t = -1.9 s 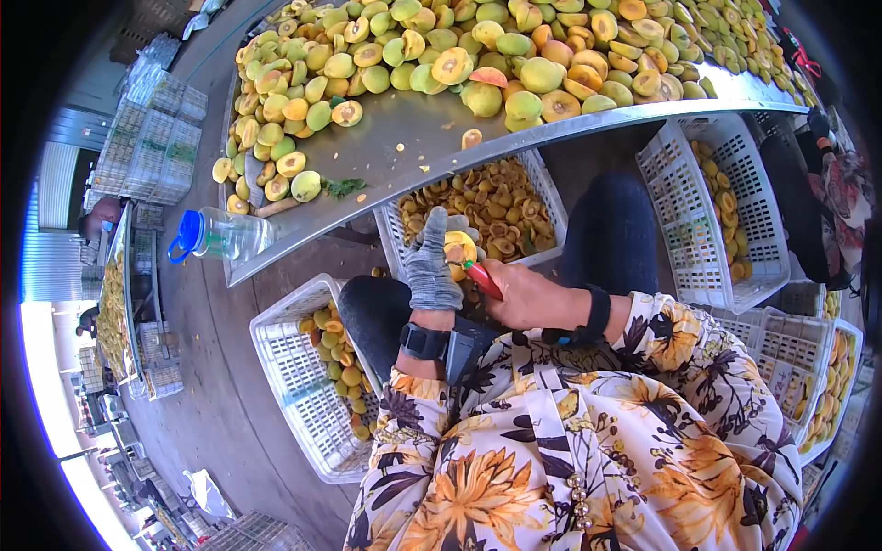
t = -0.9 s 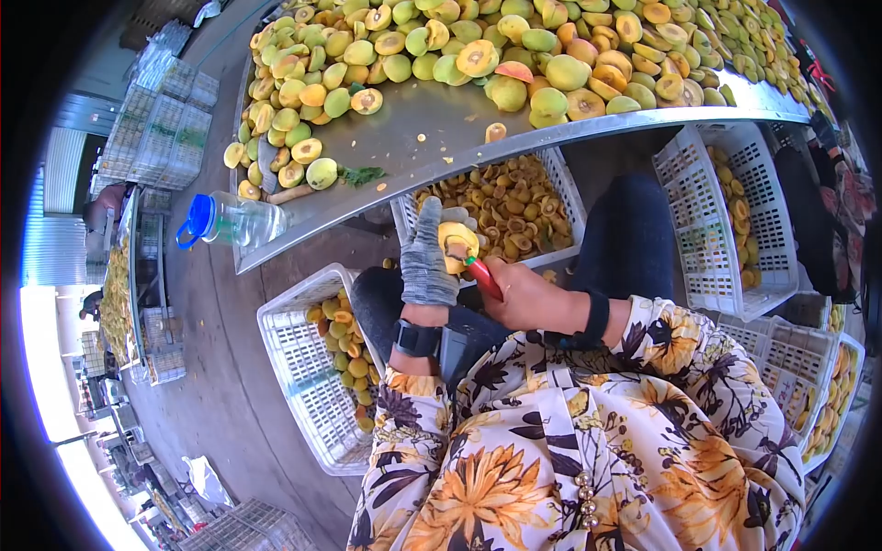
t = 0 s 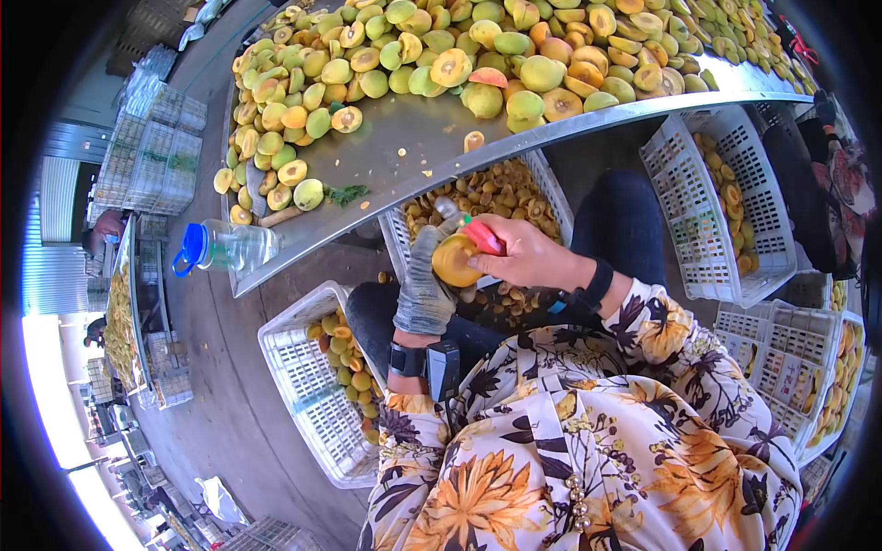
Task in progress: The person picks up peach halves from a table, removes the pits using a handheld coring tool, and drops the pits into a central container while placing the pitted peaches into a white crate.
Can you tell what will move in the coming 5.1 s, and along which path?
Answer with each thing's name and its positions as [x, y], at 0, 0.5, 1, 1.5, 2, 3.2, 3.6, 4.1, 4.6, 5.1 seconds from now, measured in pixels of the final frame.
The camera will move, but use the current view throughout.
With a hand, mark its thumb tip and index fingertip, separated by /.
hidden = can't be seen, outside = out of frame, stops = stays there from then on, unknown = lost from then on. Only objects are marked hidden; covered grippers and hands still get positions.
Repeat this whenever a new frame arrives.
red-handled coring tool: [477, 231] [475, 267] [479, 283] [465, 266] [459, 279] [461, 228] [475, 240] [469, 242] [466, 264] [464, 277]
yellow-orange peach half: [456, 260] [444, 258] [451, 264] [435, 247] [442, 246] [419, 246] [453, 261] [432, 241] [442, 238] [436, 261]
left hand: [421, 233]/[454, 228] [419, 238]/[432, 231] [427, 233]/[442, 235] [411, 227]/[440, 226] [416, 221]/[429, 215] [378, 224]/[409, 213] [417, 217]/[453, 210] [401, 229]/[418, 217] [406, 230]/[417, 211] [422, 225]/[445, 228]
right hand: [468, 259]/[471, 236] [484, 280]/[488, 264] [494, 297]/[490, 280] [475, 292]/[473, 279] [463, 303]/[456, 289] [442, 252]/[450, 228] [457, 267]/[468, 242] [455, 259]/[472, 243] [471, 284]/[473, 264] [476, 295]/[470, 278]

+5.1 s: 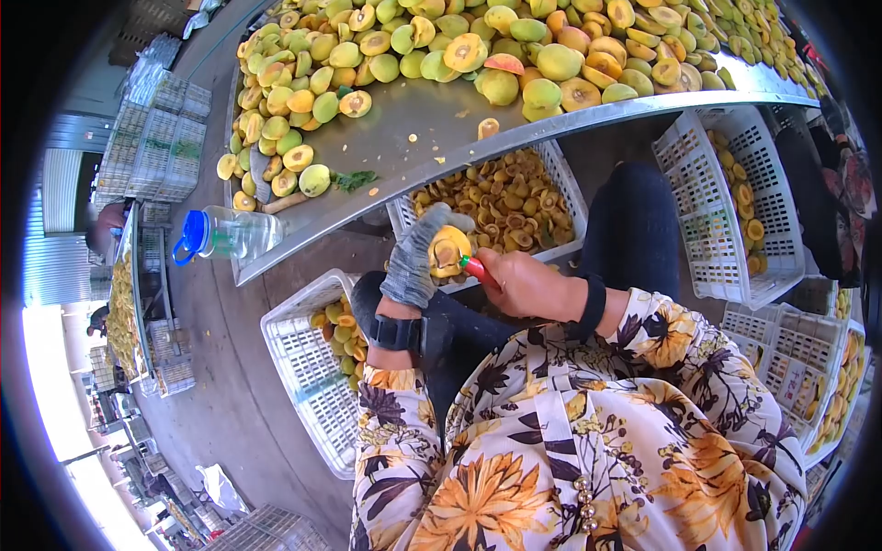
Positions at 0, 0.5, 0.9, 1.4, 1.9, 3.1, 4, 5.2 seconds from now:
red-handled coring tool: [477, 270] [474, 266] [459, 276] [468, 248] [470, 253] [474, 227] [472, 245] [478, 270]
yellow-orange peach half: [448, 252] [450, 241] [430, 262] [422, 244] [446, 230] [464, 258] [446, 230] [449, 251]
left hand: [435, 215]/[458, 218] [403, 211]/[446, 205] [394, 218]/[441, 233] [381, 221]/[419, 214] [416, 217]/[423, 200] [413, 204]/[455, 197] [411, 212]/[428, 201] [424, 213]/[448, 223]
right hand: [488, 288]/[483, 271] [482, 288]/[482, 271] [476, 293]/[469, 271] [474, 265]/[476, 247] [477, 275]/[477, 253] [463, 257]/[472, 232] [476, 264]/[483, 246] [488, 282]/[478, 266]

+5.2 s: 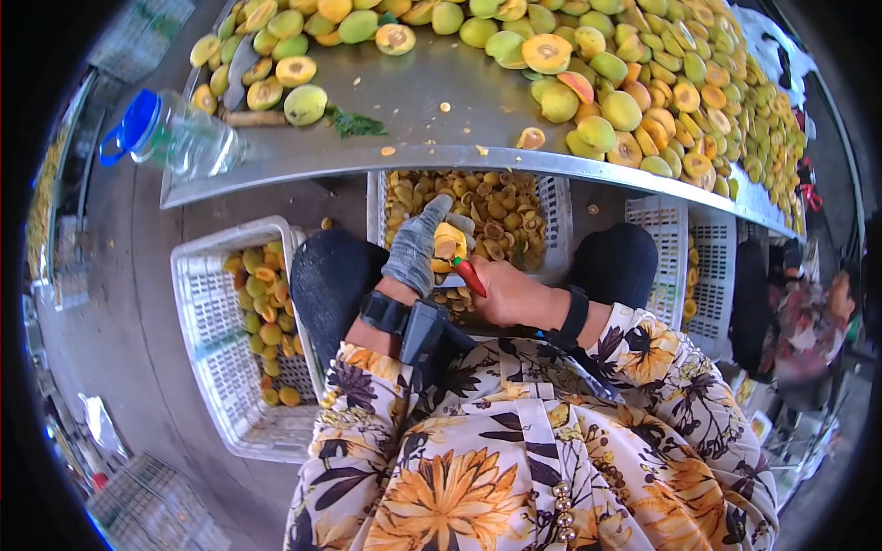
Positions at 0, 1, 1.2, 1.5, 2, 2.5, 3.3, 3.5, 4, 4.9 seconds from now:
red-handled coring tool: [467, 274] [456, 274] [459, 274] [458, 270] [446, 270] [454, 270] [497, 234] [492, 247] [506, 258] [521, 218]
yellow-orange peach half: [448, 247] [433, 243] [435, 244] [440, 241] [440, 236] [443, 238] [384, 230] [278, 297] hidden hidden
pale green peach half: [305, 105] [305, 105] [305, 105] [305, 105] [305, 105] [305, 105] [305, 105] [305, 105] [313, 104] [468, 240]
left hand: [436, 195]/[456, 216] [422, 200]/[438, 210] [427, 204]/[446, 216] [428, 202]/[446, 214] [432, 193]/[448, 210] [436, 193]/[452, 208] [335, 199]/[388, 198] [241, 276]/[271, 265] [309, 127]/[321, 93] [456, 198]/[489, 215]
right hand: [473, 290]/[468, 271] [459, 288]/[459, 271] [469, 288]/[466, 266] [467, 304]/[464, 295] [441, 311]/[440, 300] [453, 307]/[446, 300] [483, 260]/[493, 236] [483, 273]/[499, 250] [499, 284]/[510, 250] [489, 251]/[496, 213]

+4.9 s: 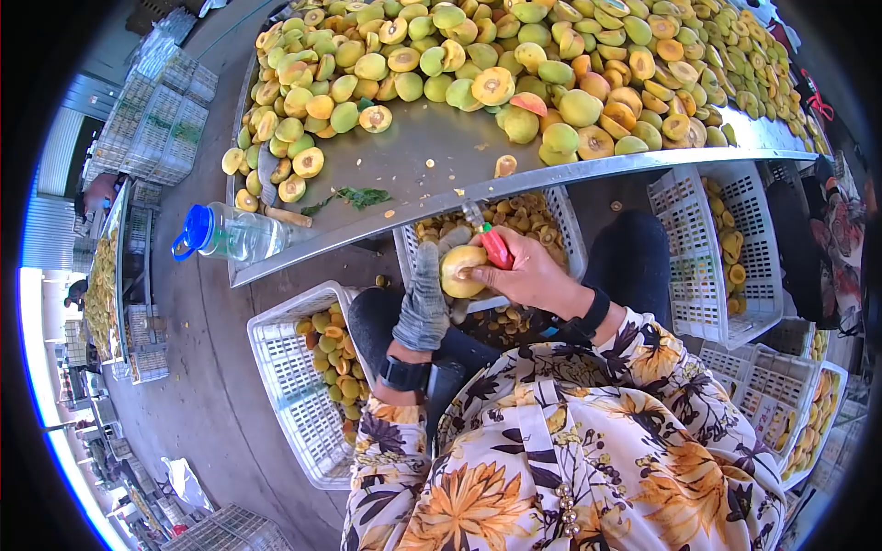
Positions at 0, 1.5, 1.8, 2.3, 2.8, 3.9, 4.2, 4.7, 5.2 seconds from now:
red-handled coring tool: [492, 242] [490, 291] [486, 297] [477, 310] [474, 300] [498, 300] [490, 236] [489, 216] [479, 272]
pale yellow peach half: [291, 189] [291, 189] [291, 189] [291, 189] [291, 189] [291, 190] [336, 185] [450, 231] [455, 244]
left hand: [427, 244]/[472, 247] [436, 225]/[475, 237] [450, 237]/[457, 232] [458, 251]/[471, 252] [432, 231]/[446, 229] [313, 186]/[289, 173] [347, 194]/[328, 155] [441, 239]/[444, 207] [419, 224]/[440, 212]
right hand: [466, 278]/[475, 244] [494, 312]/[492, 294] [488, 312]/[489, 301] [482, 347]/[477, 342] [477, 340]/[469, 334] [508, 308]/[509, 295] [480, 262]/[485, 218] [460, 237]/[465, 224] [478, 289]/[485, 270]

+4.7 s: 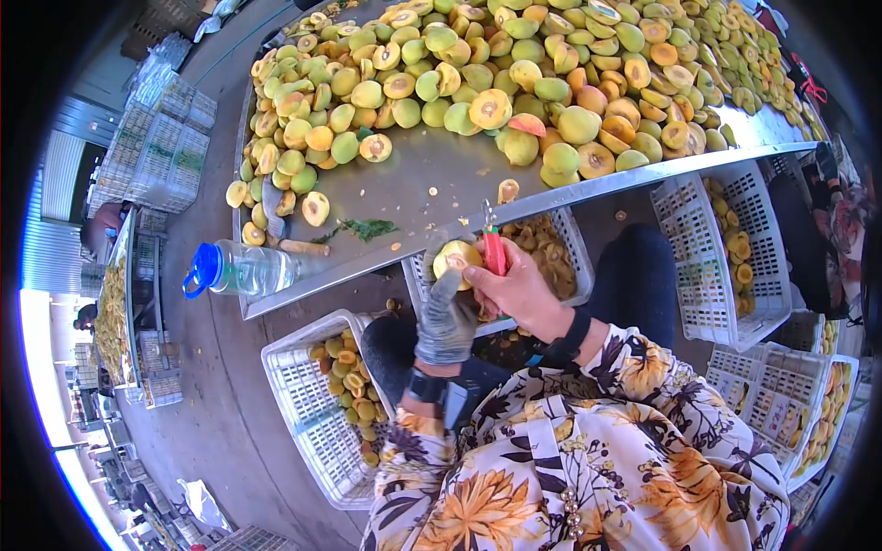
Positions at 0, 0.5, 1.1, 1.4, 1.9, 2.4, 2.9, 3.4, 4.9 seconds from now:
red-handled coring tool: [493, 248] [487, 303] [496, 316] [501, 297] [510, 294] [505, 311] [501, 315] [497, 324] [475, 278]
pale yellow peach half: [456, 263] [465, 277] [470, 298] [479, 281] [492, 276] [493, 292] [490, 295] [489, 299] hidden
yellow peach half: [316, 208] [316, 208] [316, 208] [316, 208] [316, 208] [316, 208] [316, 208] [316, 208] [387, 233]
left hand: [447, 275]/[449, 240] [425, 258]/[445, 244] [446, 247]/[474, 263] [435, 250]/[467, 245] [441, 248]/[475, 239] [472, 242]/[494, 258] [470, 253]/[480, 256] [479, 261]/[488, 263] [374, 218]/[383, 218]
right hand: [466, 271]/[471, 257] [486, 319]/[492, 300] [502, 331]/[502, 312] [501, 313]/[505, 294] [513, 309]/[520, 293] [514, 329]/[510, 310] [509, 338]/[506, 328] [503, 357]/[495, 349] [474, 297]/[476, 269]

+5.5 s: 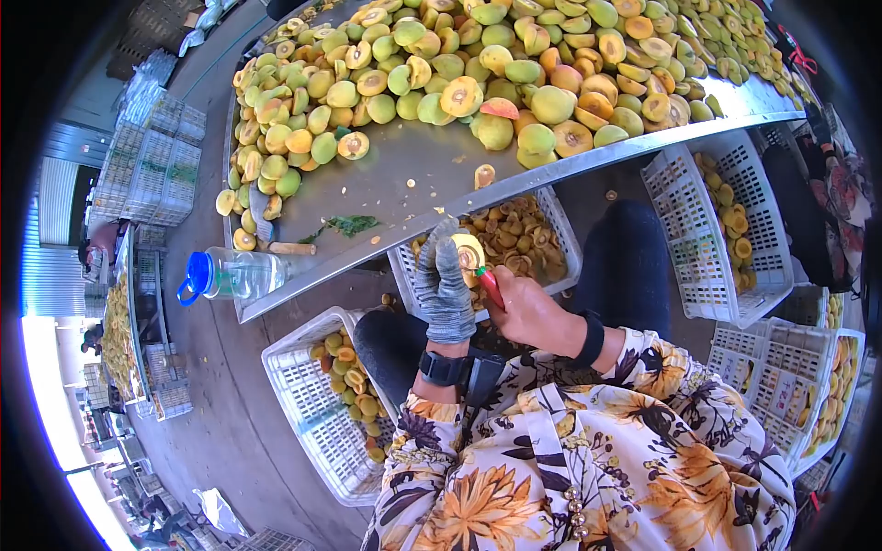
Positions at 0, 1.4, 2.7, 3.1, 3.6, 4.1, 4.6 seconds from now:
red-handled coring tool: [489, 285] [464, 286] [464, 305] [457, 290] [480, 294] [514, 237] [489, 213]
yellow peach half: [467, 256] [435, 269] [448, 287] [409, 293] hidden hidden hidden
yellow peach half with reddish pit: [353, 145] [353, 145] [353, 145] [353, 145] [353, 145] [369, 148] [456, 229]
left hand: [443, 245]/[442, 227] [402, 250]/[424, 239] [439, 251]/[456, 252] [387, 273]/[400, 254] [322, 211]/[298, 196] [373, 148]/[353, 144] [422, 224]/[441, 217]
right hand: [490, 305]/[495, 289] [460, 305]/[469, 285] [474, 340]/[468, 341] [462, 330]/[443, 325] [488, 318]/[490, 289] [510, 256]/[512, 227] [466, 233]/[470, 220]

